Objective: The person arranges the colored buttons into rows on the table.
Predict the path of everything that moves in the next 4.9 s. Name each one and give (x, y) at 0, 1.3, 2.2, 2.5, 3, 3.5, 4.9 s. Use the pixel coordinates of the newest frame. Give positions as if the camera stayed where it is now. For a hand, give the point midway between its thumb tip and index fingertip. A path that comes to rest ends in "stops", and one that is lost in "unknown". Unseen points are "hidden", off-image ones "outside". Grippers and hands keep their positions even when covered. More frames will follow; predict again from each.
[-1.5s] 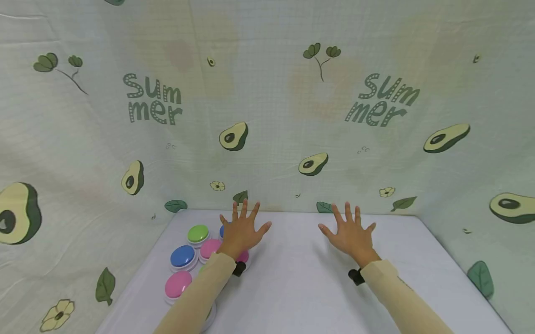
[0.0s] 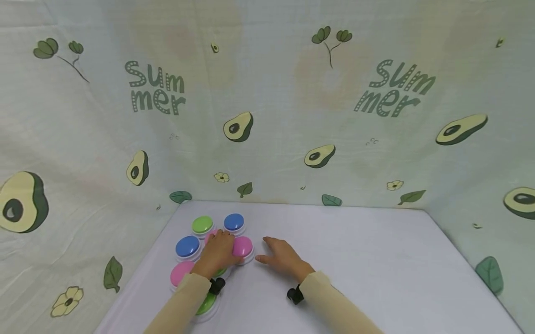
pink button with white base: (242, 249) (243, 249) (260, 240) (273, 236) (292, 234) (302, 234) (303, 234)
left hand: (238, 254) (239, 259) (256, 244) (268, 241) (288, 238) (298, 238) (300, 239)
right hand: (261, 251) (249, 253) (266, 244) (278, 241) (298, 238) (308, 237) (310, 238)

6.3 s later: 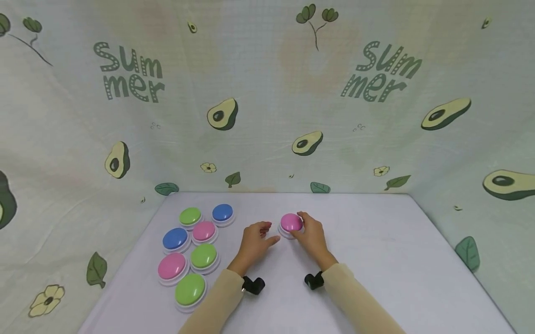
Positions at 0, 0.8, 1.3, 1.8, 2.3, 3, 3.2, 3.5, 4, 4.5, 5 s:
green button with white base: (191, 290) (191, 290) (191, 290) (190, 290) (190, 290) (194, 290) (199, 289) (209, 284) (239, 269) (267, 252) (292, 244)
left hand: (276, 234) (224, 253) (187, 272) (176, 294) (180, 301) (184, 301) (189, 299) (202, 294) (231, 277) (259, 258) (286, 248)
right hand: (296, 225) (246, 246) (214, 270) (200, 290) (198, 294) (199, 294) (203, 293) (215, 289) (243, 273) (273, 256) (299, 248)

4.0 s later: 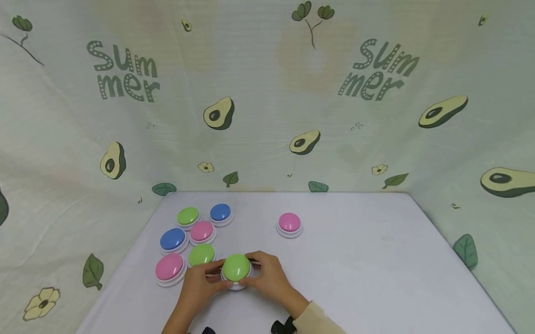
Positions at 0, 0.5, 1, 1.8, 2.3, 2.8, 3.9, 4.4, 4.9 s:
green button with white base: (237, 269) (264, 252) (290, 244) (318, 235) (321, 227) (320, 225) stops
left hand: (228, 277) (257, 258) (284, 248) (313, 243) (319, 239) (320, 238) (320, 238) (318, 240) (276, 251)
right hand: (241, 274) (270, 256) (297, 247) (326, 239) (330, 231) (328, 228) (327, 227) (331, 226) (310, 220)

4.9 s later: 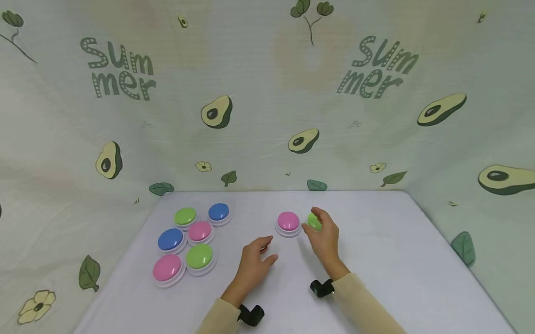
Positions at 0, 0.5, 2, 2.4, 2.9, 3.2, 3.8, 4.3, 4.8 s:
green button with white base: (200, 258) (200, 258) (199, 256) (199, 255) (203, 256) (211, 255) (239, 250) (266, 250) (292, 250)
left hand: (275, 250) (217, 254) (192, 269) (192, 270) (197, 268) (205, 265) (233, 257) (260, 257) (288, 256)
right hand: (309, 219) (251, 238) (206, 259) (203, 260) (206, 261) (213, 260) (244, 255) (272, 255) (300, 256)

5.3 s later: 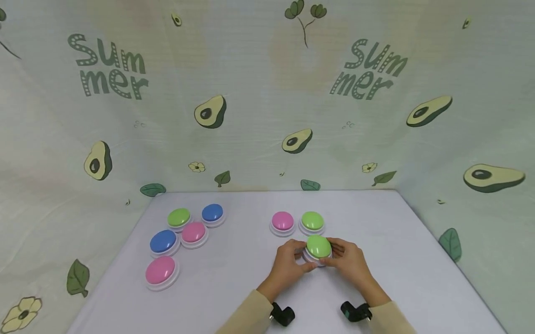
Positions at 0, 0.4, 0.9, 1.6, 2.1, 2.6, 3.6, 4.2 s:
green button with white base: (318, 248) (335, 242) (343, 232) (342, 226) (341, 223) stops
left hand: (314, 258) (332, 256) (344, 247) (347, 240) (347, 237) unknown
right hand: (326, 253) (343, 246) (352, 236) (351, 229) (350, 226) (350, 225) (347, 220) (296, 224)

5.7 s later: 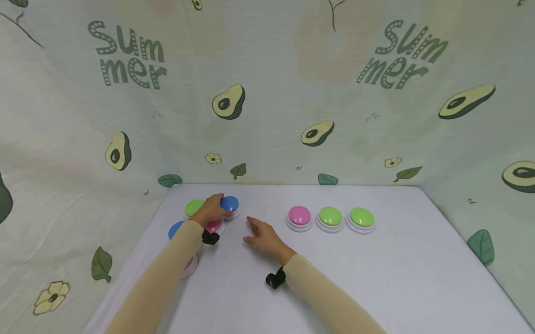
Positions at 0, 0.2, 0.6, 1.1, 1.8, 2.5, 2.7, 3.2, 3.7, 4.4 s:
blue button with white base: (230, 205) (231, 207) (239, 211) (241, 212) (248, 214) (256, 220) (261, 225) (286, 237) (321, 240) (373, 242)
left hand: (227, 206) (227, 208) (231, 214) (236, 215) (243, 217) (251, 224) (256, 229) (281, 243) (317, 248) (367, 251)
right hand: (246, 230) (247, 229) (250, 224) (254, 220) (257, 218) (264, 225) (270, 230) (295, 242) (331, 247) (384, 249)

